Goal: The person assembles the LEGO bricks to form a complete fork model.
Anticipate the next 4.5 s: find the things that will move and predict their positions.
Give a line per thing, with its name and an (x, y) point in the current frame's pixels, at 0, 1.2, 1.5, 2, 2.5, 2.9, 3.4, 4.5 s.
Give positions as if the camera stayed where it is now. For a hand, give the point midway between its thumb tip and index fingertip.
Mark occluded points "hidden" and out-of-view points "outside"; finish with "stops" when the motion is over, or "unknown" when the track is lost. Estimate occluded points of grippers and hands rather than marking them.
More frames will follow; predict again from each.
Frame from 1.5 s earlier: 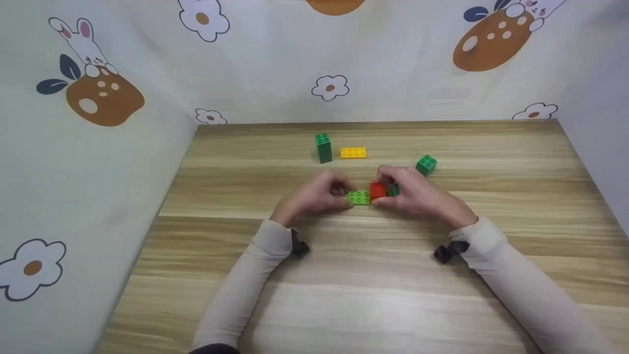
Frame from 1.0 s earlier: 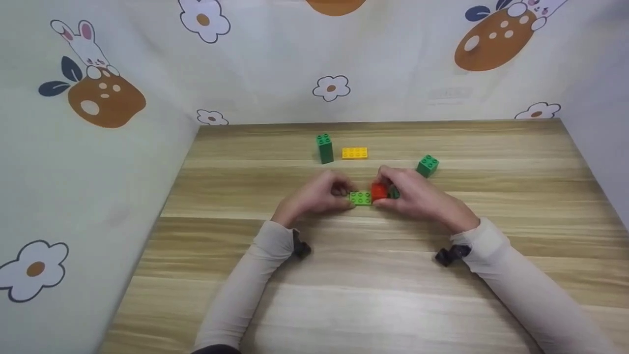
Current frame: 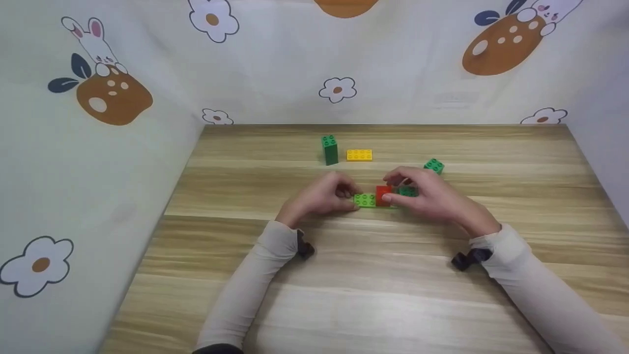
green square LEGO brick: (433, 167) (433, 167) (433, 168) (433, 169) (433, 168) (429, 166) (418, 163) (382, 164)
right hand: (381, 193) (424, 172) (427, 171) (431, 169) (431, 170) (428, 167) (417, 163) (379, 167)

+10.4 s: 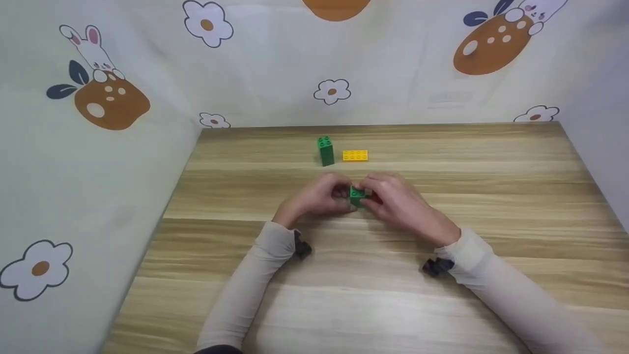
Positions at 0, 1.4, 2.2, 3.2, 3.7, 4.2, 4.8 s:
red square LEGO brick: (376, 198) (376, 198) (380, 196) (377, 194) (374, 188) stops
green square LEGO brick: (358, 197) (358, 197) (358, 195) (355, 193) (351, 187) stops
right hand: (354, 200) (357, 199) (385, 200) (383, 173) (371, 164) (360, 160) (364, 162)

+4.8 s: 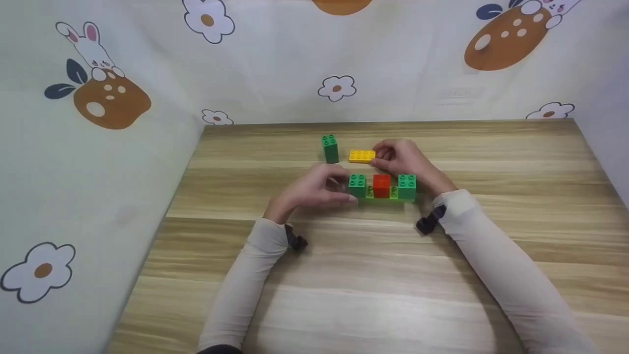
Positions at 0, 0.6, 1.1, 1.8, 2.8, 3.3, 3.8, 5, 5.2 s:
flat yellow LEGO plate: (363, 155) (383, 172) (386, 195) (384, 202) stops
right hand: (369, 161) (394, 177) (397, 197) (393, 206) (394, 203) (405, 198) (407, 204) (405, 208) (405, 208)

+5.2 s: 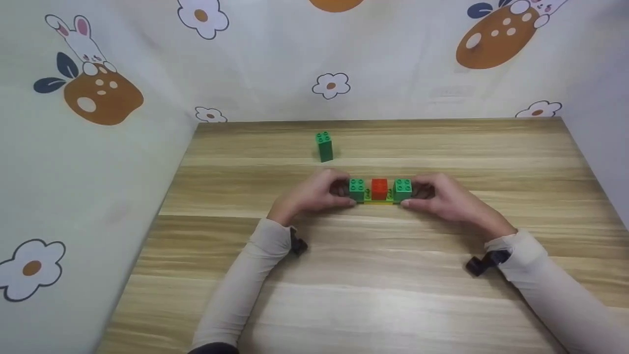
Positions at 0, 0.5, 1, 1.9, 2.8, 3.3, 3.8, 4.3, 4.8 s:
left hand: (350, 202) (351, 203) (351, 203) (350, 205) (345, 192) (327, 140) (320, 138) (318, 141) (320, 143)

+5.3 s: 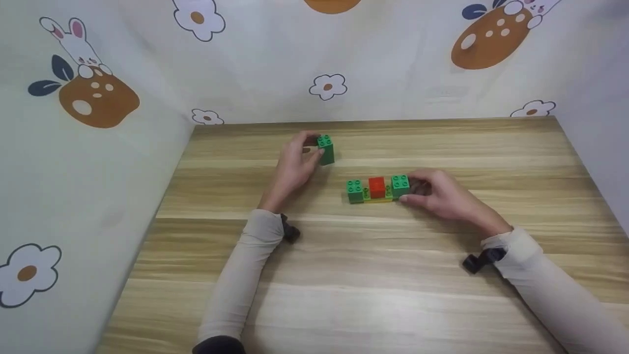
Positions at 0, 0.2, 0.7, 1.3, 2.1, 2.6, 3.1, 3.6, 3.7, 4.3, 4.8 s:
long lime green LEGO plate: (376, 194) (378, 190) (385, 173) (393, 161) (394, 160) (389, 162) (379, 162) stops
red square LEGO brick: (376, 188) (378, 183) (386, 167) (394, 151) (394, 149) (389, 153) (379, 153) (378, 157) stops
green square LEGO brick: (400, 185) (401, 182) (410, 168) (419, 154) (420, 150) (415, 153) (405, 152) stops
green square LEGO brick: (355, 191) (355, 187) (361, 166) (369, 149) (368, 149) (363, 152) (354, 154) (354, 159) stops
flat yellow LEGO plate: (377, 202) (379, 197) (384, 181) (392, 168) (393, 167) (388, 169) (378, 169) stops
tall green LEGO brick: (326, 149) (328, 150) (337, 155) (359, 168) (377, 181) stops
left hand: (319, 145) (321, 145) (330, 150) (352, 163) (369, 177) (356, 163) (348, 164) (346, 170) stops
right hand: (397, 198) (398, 193) (405, 180) (412, 166) (413, 162) (409, 164) (401, 163) stops

